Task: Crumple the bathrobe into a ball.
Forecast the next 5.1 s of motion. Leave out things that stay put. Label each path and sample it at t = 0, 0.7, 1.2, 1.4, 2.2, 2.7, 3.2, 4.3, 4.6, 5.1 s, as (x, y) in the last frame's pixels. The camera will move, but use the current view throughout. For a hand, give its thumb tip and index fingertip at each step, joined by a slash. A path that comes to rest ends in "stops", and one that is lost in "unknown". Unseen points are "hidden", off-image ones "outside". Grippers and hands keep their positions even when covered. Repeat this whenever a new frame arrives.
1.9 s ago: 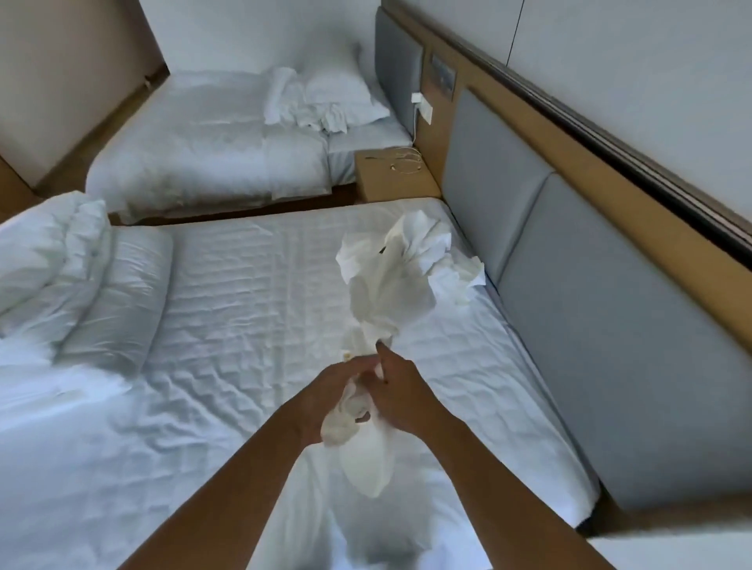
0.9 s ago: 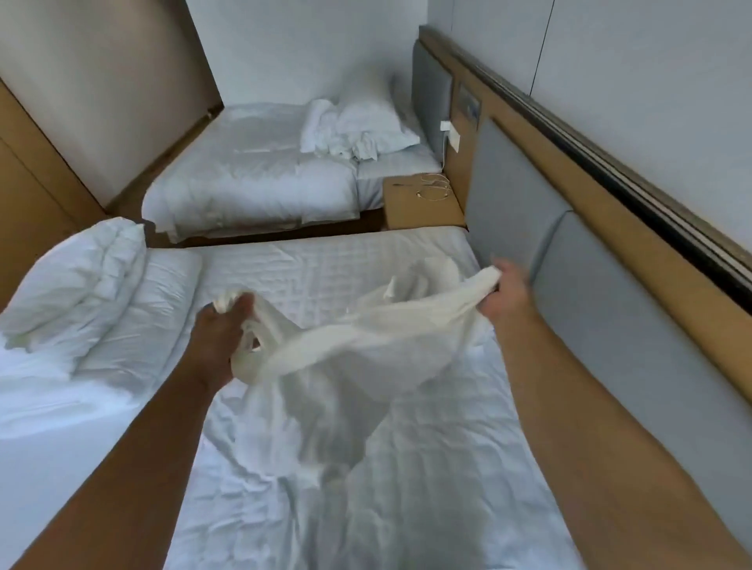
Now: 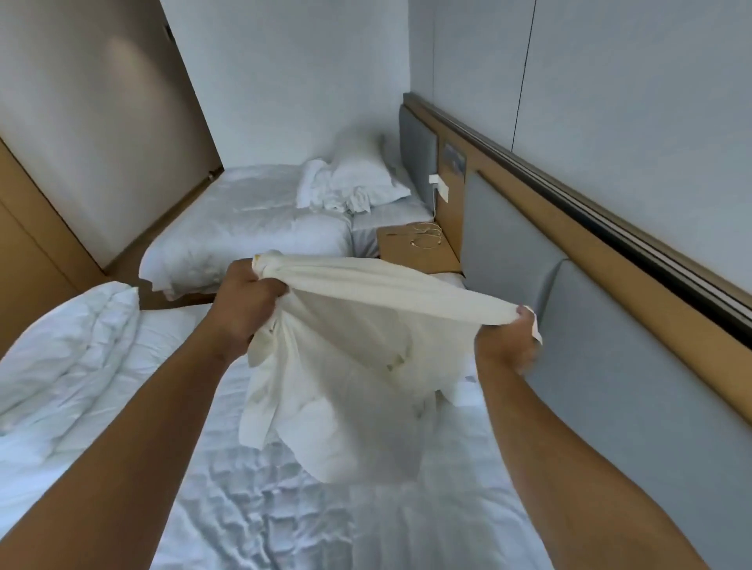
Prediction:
white sheet with gold label: (370, 358) (410, 359) (399, 355) (392, 350) (403, 343) (435, 377) (422, 477) outside stops
left hand: (282, 288)/(290, 284) (399, 271)/(372, 286) (381, 262)/(376, 269) (371, 254)/(362, 266) (290, 266)/(292, 272) (366, 333)/(336, 328) (324, 482)/(332, 467) outside outside outside
right hand: (496, 325)/(512, 311) (440, 207)/(448, 220) (432, 321)/(435, 318) (391, 367)/(396, 346) (480, 306)/(489, 273) (584, 325)/(581, 323) (386, 561)/(391, 464) outside outside outside

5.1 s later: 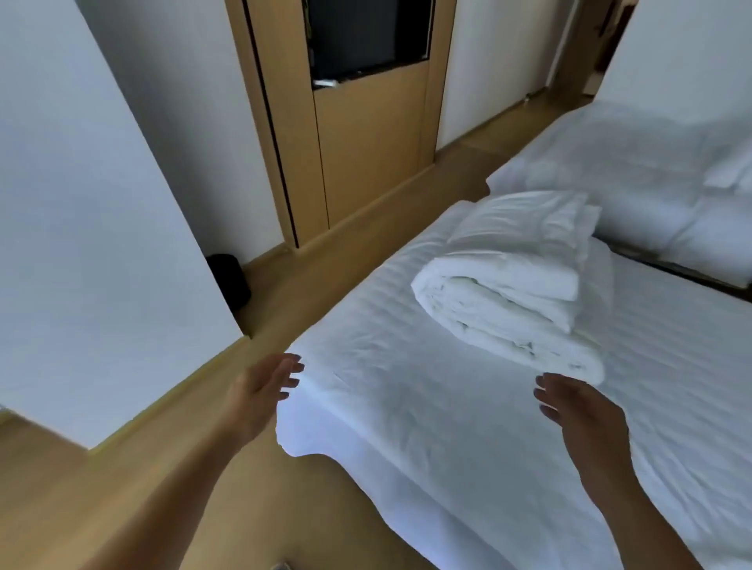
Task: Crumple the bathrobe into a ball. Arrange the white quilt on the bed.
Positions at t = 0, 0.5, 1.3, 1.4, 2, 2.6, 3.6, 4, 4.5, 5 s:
left hand: (286, 361)/(302, 362) (166, 188)/(183, 196) (347, 71)/(354, 79) (370, 65)/(377, 74) (518, 47)/(520, 55) (628, 76)/(627, 81) outside outside outside outside
right hand: (546, 388)/(537, 382) (350, 210)/(345, 207) (421, 102)/(422, 104) (436, 98)/(437, 101) (549, 77)/(547, 75) (605, 105)/(607, 103) outside outside outside outside

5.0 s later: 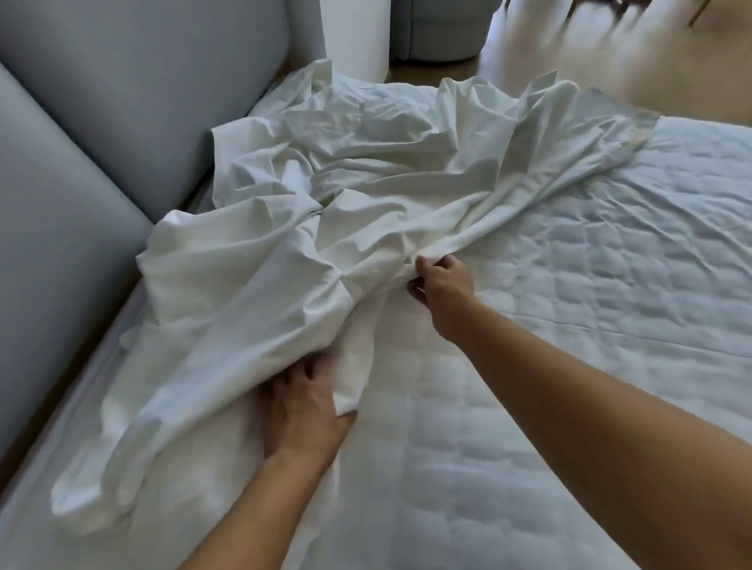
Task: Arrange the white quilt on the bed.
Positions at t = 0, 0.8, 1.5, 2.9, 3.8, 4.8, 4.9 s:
white sheet with gold label: (329, 241) (355, 277) (374, 286) (366, 275) (410, 291) (442, 354) (431, 349)
left hand: (360, 389)/(328, 339) outside outside (575, 495)/(513, 398) (596, 444)/(573, 440) outside outside
right hand: (417, 257)/(415, 260) (454, 342)/(456, 355) (457, 335)/(448, 341) outside (637, 358)/(610, 372) outside outside

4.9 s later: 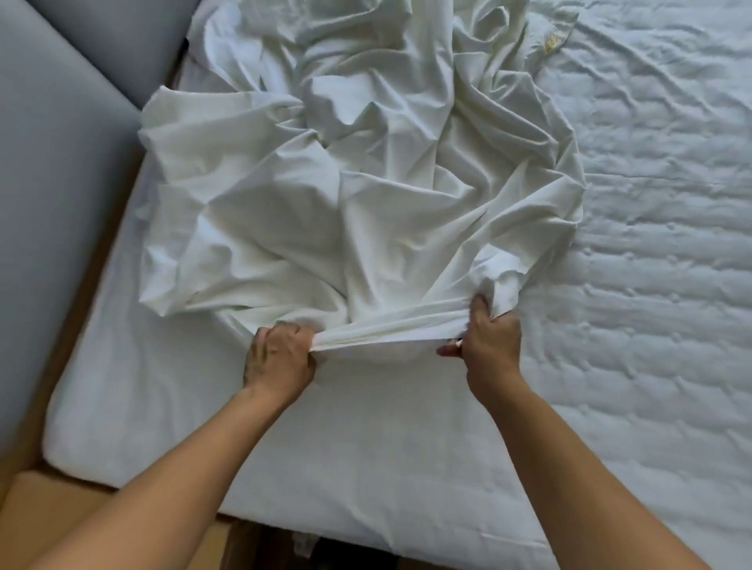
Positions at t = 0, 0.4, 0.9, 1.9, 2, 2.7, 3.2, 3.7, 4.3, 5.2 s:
white sheet with gold label: (358, 176) (334, 168) (308, 176) (324, 198) (335, 198) (309, 230) (330, 251) (387, 282) (395, 247) (323, 244)
left hand: (306, 353)/(307, 338) (313, 328)/(314, 324) (238, 271)/(236, 271) (241, 283)/(292, 304) (238, 295)/(270, 294) (248, 421)/(247, 422) (272, 485)/(294, 500) (502, 507)/(505, 500) (308, 386)/(323, 393) (239, 343)/(222, 348)
right hand: (478, 289)/(463, 302) (303, 301)/(307, 325) (346, 232)/(332, 251) (268, 333)/(284, 296) (268, 324)/(273, 299) (274, 484)/(255, 492) (434, 362)/(457, 382) (546, 374)/(551, 380) (577, 493)/(586, 479) (257, 414)/(304, 374)

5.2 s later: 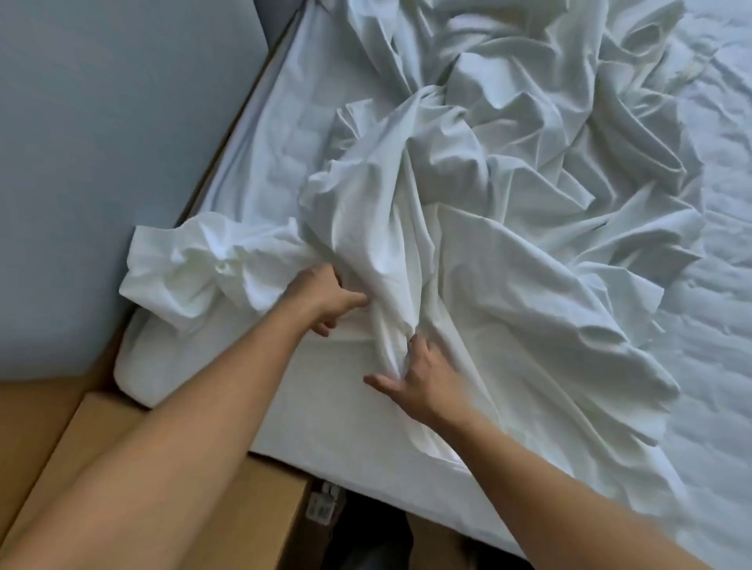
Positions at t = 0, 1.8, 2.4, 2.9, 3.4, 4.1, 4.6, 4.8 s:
white sheet with gold label: (470, 223) (459, 199) (456, 208) (441, 190) (419, 205) (457, 221) outside outside
left hand: (362, 305)/(340, 306) (458, 179)/(442, 179) unknown
right hand: (372, 378)/(409, 347) (462, 215)/(512, 192) (469, 243)/(538, 198) (468, 237)/(542, 195) (475, 235)/(534, 203) (626, 496)/(623, 505) outside unknown

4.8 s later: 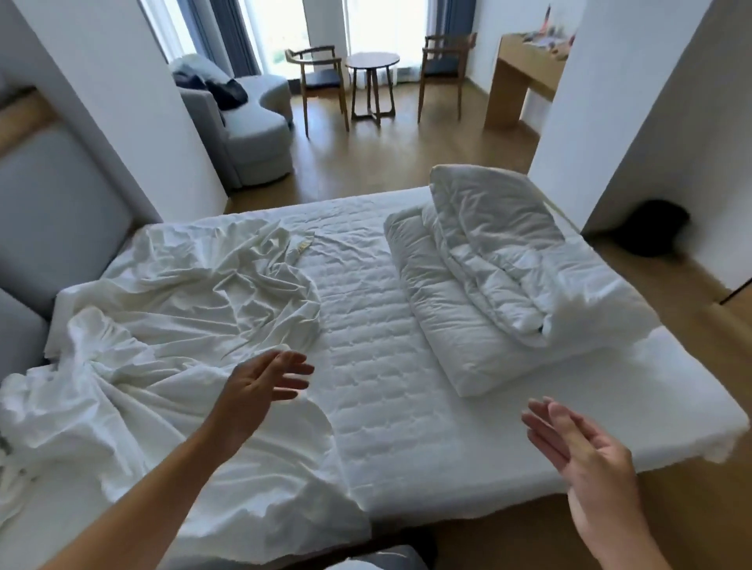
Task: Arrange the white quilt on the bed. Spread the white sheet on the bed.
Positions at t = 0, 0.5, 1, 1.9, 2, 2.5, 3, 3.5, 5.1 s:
folded white quilt: (511, 282) (511, 282) (511, 282) (511, 282) (511, 282) (502, 269) (513, 273) (534, 262) (472, 283)
left hand: (283, 356)/(302, 363) (608, 248)/(613, 257) outside (626, 259)/(594, 277) (599, 256)/(574, 277) (552, 267)/(548, 323) (596, 264)/(590, 298) (648, 230)/(637, 263) (496, 288)/(489, 317)
right hand: (553, 413)/(540, 407) outside outside (705, 185)/(682, 187) (676, 184)/(646, 184) (489, 194)/(459, 173) (520, 201)/(510, 199) (556, 192)/(543, 192) (436, 215)/(439, 213)

